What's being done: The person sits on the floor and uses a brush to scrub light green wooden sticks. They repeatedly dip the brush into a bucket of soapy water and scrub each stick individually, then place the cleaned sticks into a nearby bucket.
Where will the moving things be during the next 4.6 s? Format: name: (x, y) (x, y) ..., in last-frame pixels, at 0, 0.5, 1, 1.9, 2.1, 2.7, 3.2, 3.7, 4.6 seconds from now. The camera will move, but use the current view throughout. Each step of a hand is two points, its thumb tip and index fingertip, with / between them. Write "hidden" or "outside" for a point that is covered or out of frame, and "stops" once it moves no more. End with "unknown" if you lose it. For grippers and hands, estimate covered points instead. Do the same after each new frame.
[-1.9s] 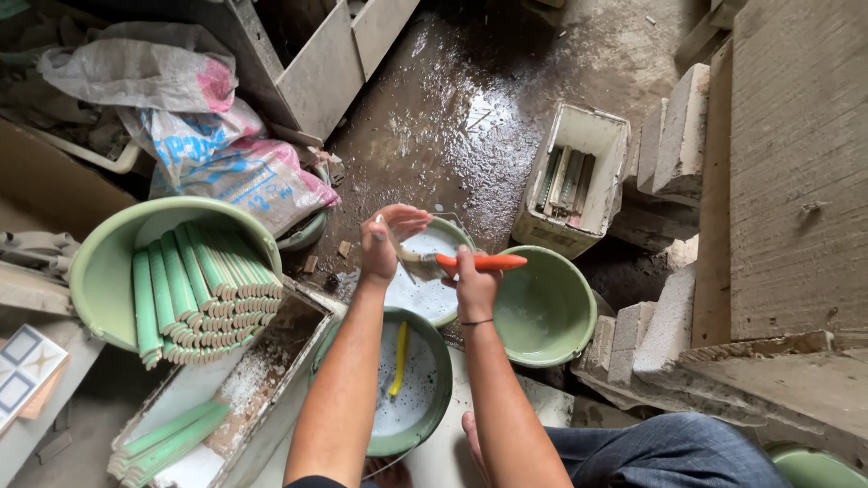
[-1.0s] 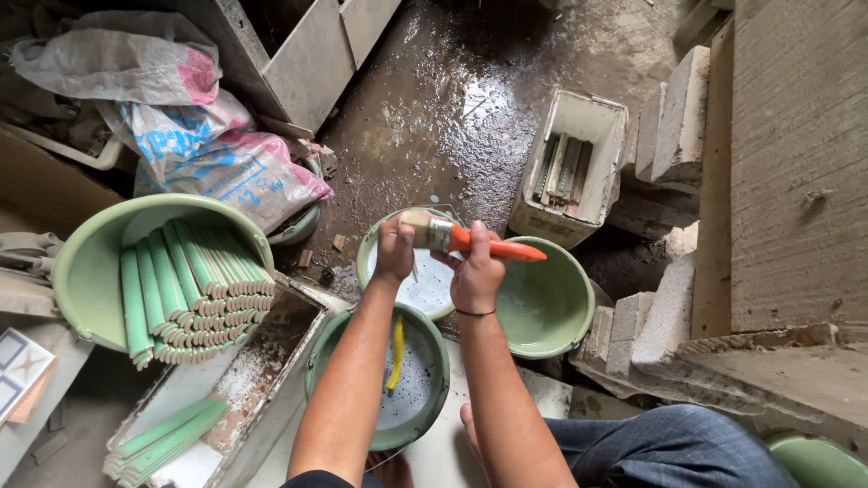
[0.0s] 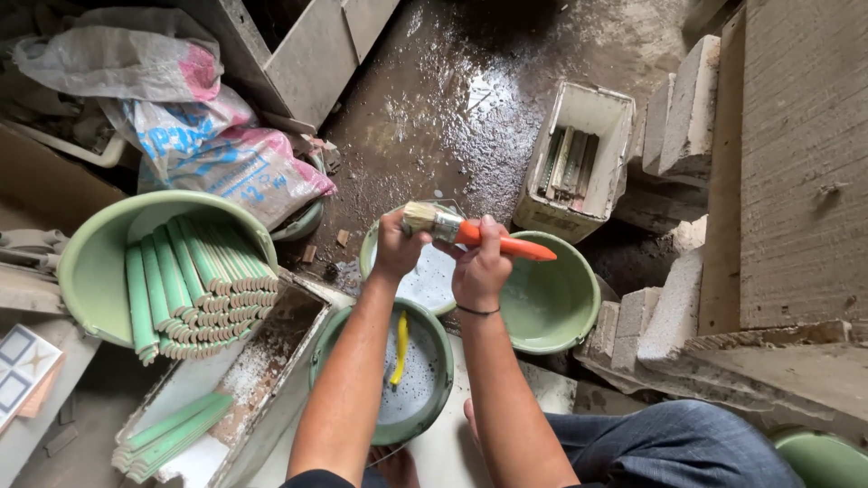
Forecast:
paintbrush with orange handle: (475, 235) (481, 250) (459, 252) (439, 266) (464, 237) (482, 237) (456, 261) (481, 251) (484, 240)
light green stick with tan underside: (410, 239) (363, 256) (314, 293) hidden hidden hidden hidden hidden hidden
light green stick with tan underside: hidden hidden hidden hidden hidden hidden (421, 252) (406, 245) (417, 272)
left hand: (447, 235)/(437, 220) (330, 203)/(359, 210) (311, 286)/(322, 289) (408, 240)/(413, 230) (412, 243)/(413, 232) (412, 265)/(412, 267) (408, 237)/(412, 239) (420, 241)/(412, 239) (439, 269)/(439, 268)
right hand: (488, 215)/(479, 231) (482, 235)/(482, 245) (464, 235)/(463, 247) (422, 257)/(432, 261) (454, 221)/(460, 228) (485, 217)/(481, 229) (450, 248)/(454, 255) (483, 234)/(479, 242) (476, 227)/(477, 238)

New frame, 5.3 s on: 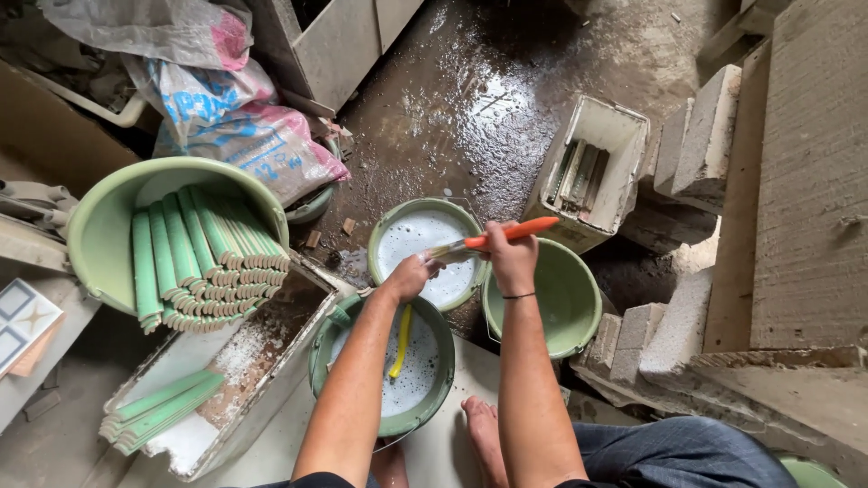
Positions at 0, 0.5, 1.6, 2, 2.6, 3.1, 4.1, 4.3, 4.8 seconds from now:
left hand: (441, 263)/(446, 269) (445, 267)/(447, 267) (446, 259)/(451, 269) (438, 259)/(446, 268) (436, 255)/(442, 266) (440, 259)/(445, 268) (434, 255)/(440, 265) (433, 253)/(441, 261) (424, 244)/(437, 246)

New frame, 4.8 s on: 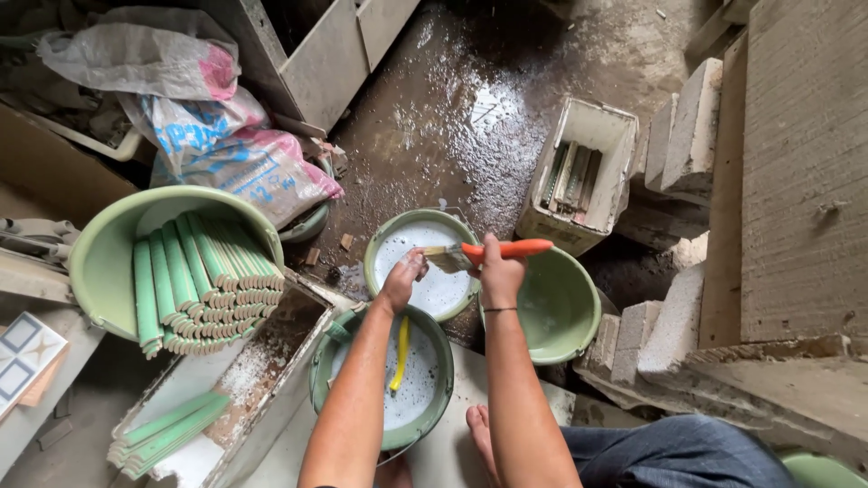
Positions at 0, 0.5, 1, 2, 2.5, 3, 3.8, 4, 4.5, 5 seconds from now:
paintbrush with orange handle: (487, 252) (477, 266) (483, 266) (470, 257) (475, 251) (513, 247) (488, 268) (482, 258) (491, 268) (502, 254)
light green stick with tan underside: (416, 259) (412, 244) (396, 233) (403, 236) (405, 231) (391, 222) (374, 218) (375, 218) (382, 220) (385, 219)
left hand: (418, 255)/(432, 257) (379, 219)/(413, 211) (350, 211)/(384, 198) (385, 206)/(378, 195) (382, 213)/(369, 203) (381, 210)/(380, 195) (364, 206)/(358, 193) (369, 205)/(362, 194) (369, 206)/(362, 194) (377, 205)/(373, 192)
right hand: (485, 235)/(486, 246) (481, 253)/(480, 263) (487, 254)/(483, 263) (473, 241)/(471, 254) (478, 232)/(477, 238) (527, 236)/(518, 244) (499, 253)/(493, 265) (491, 238)/(488, 250) (499, 254)/(495, 263) (514, 235)/(510, 248)

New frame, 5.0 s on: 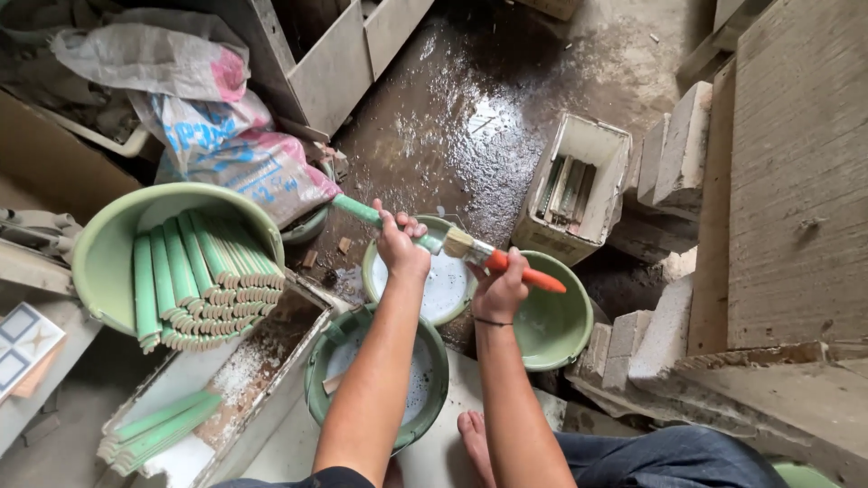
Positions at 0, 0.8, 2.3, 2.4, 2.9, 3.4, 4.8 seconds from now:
paintbrush with orange handle: (502, 263) (505, 268) (474, 252) (476, 250) (477, 247) (476, 249) (473, 277)
light green stick with tan underside: (388, 225) (403, 222) (429, 250) (435, 253) (433, 248) (427, 250) (416, 239)
left hand: (381, 211)/(377, 198) (382, 204)/(417, 212) (415, 221)/(440, 217) (423, 223)/(435, 218) (420, 225)/(430, 221) (418, 226)/(440, 221) (393, 218)/(419, 206)
right hand: (514, 245)/(510, 257) (513, 255)/(508, 266) (477, 238)/(474, 247) (477, 234)/(473, 244) (479, 232)/(476, 240) (477, 234)/(474, 242) (473, 264)/(472, 271)

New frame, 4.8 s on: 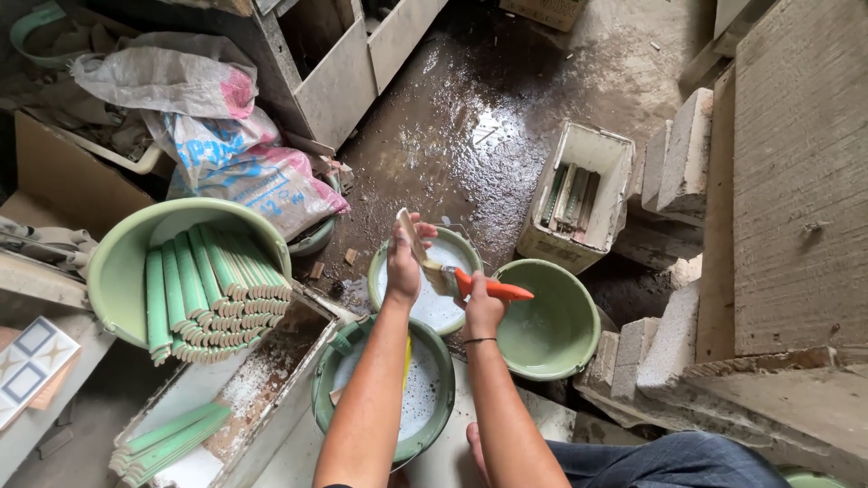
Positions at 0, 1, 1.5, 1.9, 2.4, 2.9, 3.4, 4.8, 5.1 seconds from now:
paintbrush with orange handle: (476, 285) (475, 283) (467, 285) (460, 280) (470, 280) (472, 271) (472, 259) (477, 256) (470, 277)
light green stick with tan underside: (418, 247) (404, 243) (405, 252) (392, 242) (414, 243) (421, 251) (431, 258) (427, 259) (417, 251)
left hand: (395, 226)/(420, 215) (372, 224)/(390, 210) (372, 227)/(391, 214) (375, 228)/(393, 216) (397, 228)/(421, 215) (400, 232)/(426, 219) (411, 238)/(427, 226) (411, 234)/(434, 225) (399, 234)/(419, 223)
right hand: (476, 271)/(475, 279) (474, 270)/(473, 277) (463, 272)/(464, 278) (449, 272)/(454, 284) (470, 267)/(469, 276) (475, 258)/(472, 264) (476, 244)/(471, 255) (477, 241)/(477, 249) (463, 260)/(468, 268)

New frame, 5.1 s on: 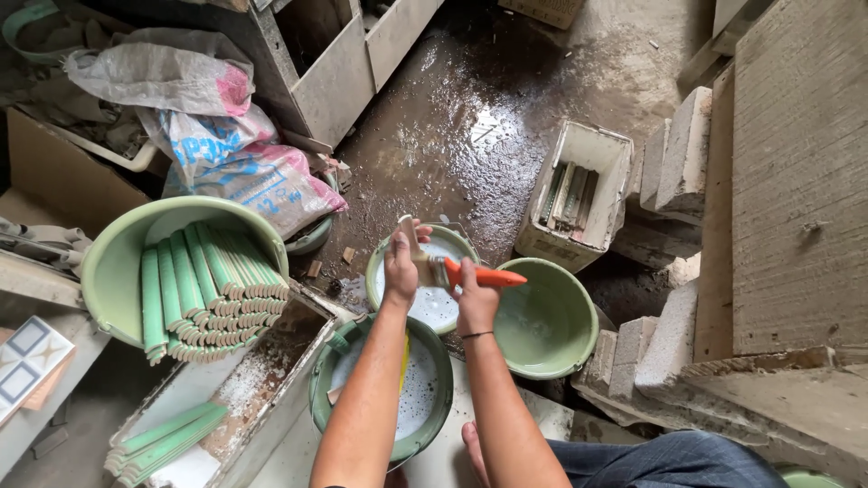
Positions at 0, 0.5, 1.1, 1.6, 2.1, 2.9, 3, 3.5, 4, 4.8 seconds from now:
paintbrush with orange handle: (468, 274) (473, 263) (470, 260) (473, 258) (501, 243) (489, 247) (471, 248) (463, 269) (478, 275) (476, 249)
light green stick with tan underside: (415, 248) (421, 251) (423, 254) (422, 254) (421, 245) (411, 241) (413, 244) (403, 240) (380, 241) (416, 249)
left hand: (397, 231)/(417, 220) (407, 232)/(428, 222) (395, 230)/(423, 223) (399, 229)/(424, 223) (421, 243)/(438, 239) (403, 238)/(424, 242) (410, 233)/(436, 233) (377, 221)/(402, 214) (328, 230)/(351, 214) (410, 227)/(429, 232)
right hand: (461, 257)/(466, 265) (471, 246)/(472, 253) (468, 245)/(469, 251) (472, 242)/(474, 248) (505, 230)/(505, 233) (488, 236)/(488, 239) (475, 236)/(472, 240) (462, 254)/(460, 257) (482, 265)/(481, 272) (481, 237)/(479, 244)

